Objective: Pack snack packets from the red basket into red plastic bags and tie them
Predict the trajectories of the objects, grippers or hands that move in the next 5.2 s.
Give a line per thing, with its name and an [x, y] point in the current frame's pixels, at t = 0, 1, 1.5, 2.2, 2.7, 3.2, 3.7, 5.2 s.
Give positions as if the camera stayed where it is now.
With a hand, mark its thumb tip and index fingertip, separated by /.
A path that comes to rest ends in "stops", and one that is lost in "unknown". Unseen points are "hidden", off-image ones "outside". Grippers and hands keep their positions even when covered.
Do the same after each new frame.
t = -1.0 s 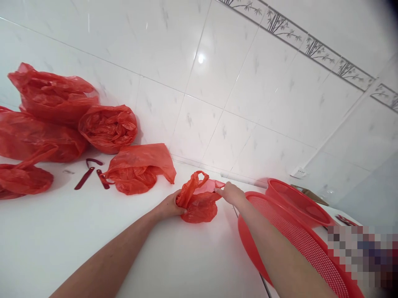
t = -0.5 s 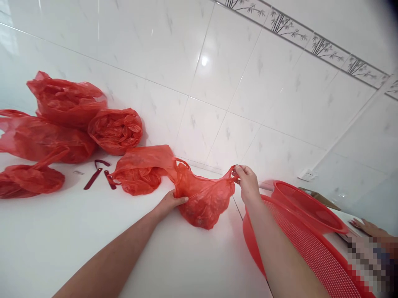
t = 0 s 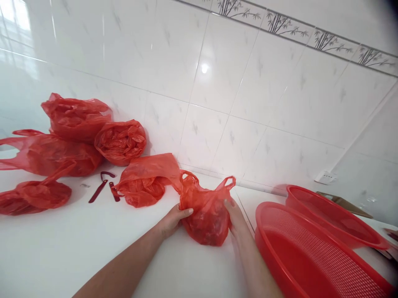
red plastic bag of snack packets: [206, 215] [207, 228] [209, 233] [209, 235] [210, 232] [210, 231] [210, 231] [201, 230]
left hand: [192, 210]/[199, 203] [195, 204]/[199, 204] [203, 218]/[199, 199] [199, 205]/[204, 206] [202, 211]/[207, 212] [201, 210]/[206, 209] [195, 211]/[198, 209] [207, 243]/[200, 200]

